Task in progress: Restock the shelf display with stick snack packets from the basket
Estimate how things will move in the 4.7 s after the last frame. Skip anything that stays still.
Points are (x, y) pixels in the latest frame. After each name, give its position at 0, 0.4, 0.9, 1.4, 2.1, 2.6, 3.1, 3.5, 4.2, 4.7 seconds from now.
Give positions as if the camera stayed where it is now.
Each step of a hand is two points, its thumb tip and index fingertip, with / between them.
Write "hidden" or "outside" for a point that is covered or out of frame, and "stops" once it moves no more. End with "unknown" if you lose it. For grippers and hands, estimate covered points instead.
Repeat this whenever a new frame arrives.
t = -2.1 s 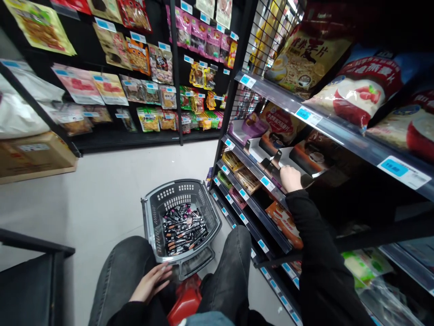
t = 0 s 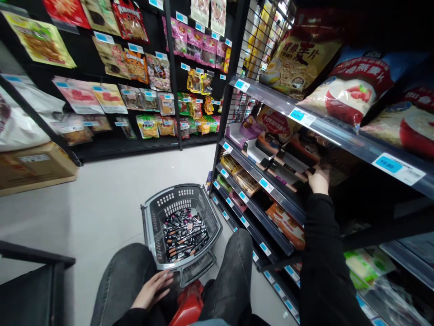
black and orange display box: (262, 149) (262, 149) (262, 149) (262, 149) (264, 150) (263, 148) (254, 147) (256, 137) (296, 146) (299, 150)
left hand: (169, 272)/(170, 270) (170, 273)/(169, 271) (169, 272)/(170, 270) (170, 272)/(170, 270) (169, 273)/(169, 272) (168, 274)/(169, 273) (168, 272)/(169, 272) (171, 272)/(171, 271) (172, 271)/(172, 270) (201, 251)/(201, 245)
right hand: (307, 171)/(313, 169) (309, 172)/(314, 170) (309, 172)/(315, 170) (304, 172)/(311, 167) (257, 162)/(259, 160) (258, 157)/(261, 157) (251, 165)/(252, 167) (258, 156)/(264, 157) (300, 155)/(302, 157) (311, 162)/(313, 163)

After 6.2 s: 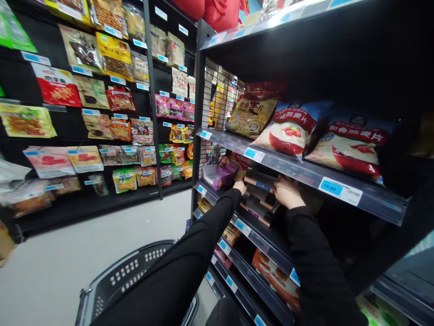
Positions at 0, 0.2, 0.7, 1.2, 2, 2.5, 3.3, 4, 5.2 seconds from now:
black and orange display box: (260, 194) (259, 194) (258, 194) (266, 195) (303, 217) (309, 223) (306, 224) (319, 223) (331, 223)
black and orange display box: (262, 178) (261, 178) (260, 179) (266, 182) (304, 201) (312, 206) (311, 206) (316, 203) (314, 201)
black and orange display box: (256, 210) (256, 210) (256, 210) (262, 210) (294, 235) (305, 243) (309, 242) (308, 237) (305, 235)
left hand: (248, 186)/(243, 180) (248, 187)/(242, 180) (250, 187)/(244, 181) (254, 192)/(249, 185) (283, 211)/(277, 201) (295, 218)/(286, 207) (302, 219)/(292, 209) (302, 216)/(290, 200) (298, 214)/(292, 211)
right hand: (274, 190)/(275, 189) (270, 188)/(270, 188) (270, 188)/(271, 187) (276, 191)/(276, 190) (320, 214)/(321, 214) (328, 221)/(331, 220) (325, 227)/(323, 217) (320, 246)/(341, 255) (330, 241)/(346, 246)

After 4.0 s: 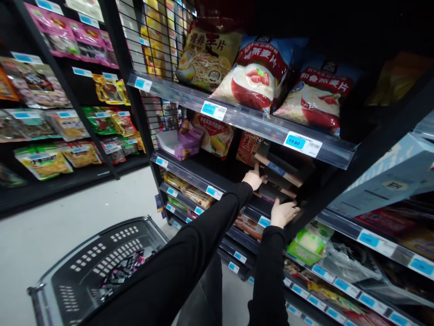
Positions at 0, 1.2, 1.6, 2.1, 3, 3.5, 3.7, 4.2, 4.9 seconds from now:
black and orange display box: (280, 164) (279, 163) (281, 166) (286, 170) (296, 168) (297, 165) (296, 165) (297, 168) (296, 168)
left hand: (268, 177)/(257, 164) (264, 176)/(259, 173) (268, 180)/(265, 180) (280, 147)/(276, 140) (285, 153)/(272, 148) (282, 154)/(277, 148) (280, 156)/(276, 145) stops
right hand: (282, 199)/(296, 203) (289, 194)/(301, 195) (296, 197)/(301, 199) (271, 205)/(287, 200) (282, 194)/(292, 188) (289, 195)/(294, 184) (291, 194)/(295, 181) (272, 203)/(280, 195) (270, 183)/(270, 181)

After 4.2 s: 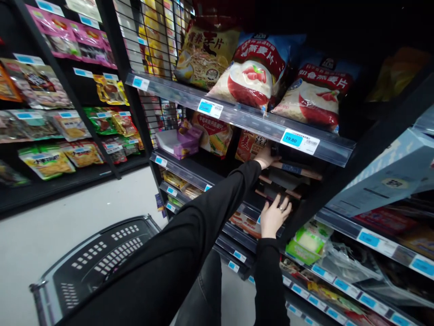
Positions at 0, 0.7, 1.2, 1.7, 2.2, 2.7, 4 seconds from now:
left hand: (281, 158)/(275, 144) (279, 157)/(275, 143) (282, 161)/(277, 141) (281, 161)/(277, 143) (276, 160)/(272, 142) (278, 163)/(274, 143) (277, 163)/(271, 162)
right hand: (270, 202)/(279, 194) (268, 182)/(269, 180) (269, 182)/(269, 181) (270, 183)/(270, 181) (270, 183)/(270, 182) (270, 183)/(271, 180) (220, 248)/(215, 244)

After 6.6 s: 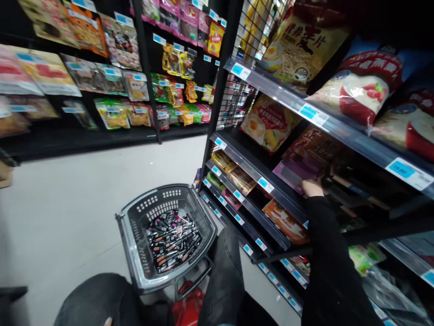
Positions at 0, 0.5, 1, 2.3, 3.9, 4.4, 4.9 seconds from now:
tan display box of snack sticks: (241, 180) (241, 180) hidden (215, 252) (257, 146) (262, 152) (262, 152)
right hand: (303, 188)/(302, 188) (256, 202)/(255, 197) unknown

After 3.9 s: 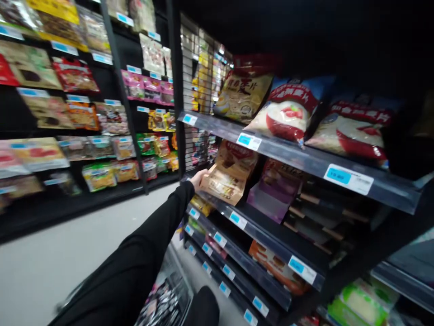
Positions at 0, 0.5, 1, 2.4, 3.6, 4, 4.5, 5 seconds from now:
tan display box of snack sticks: (225, 181) (236, 185) stops
cream stick snack packet: hidden (231, 190) (217, 200) outside outside outside outside outside
left hand: (211, 174)/(217, 179) (226, 190)/(231, 188) (203, 205)/(206, 203) outside outside outside outside outside

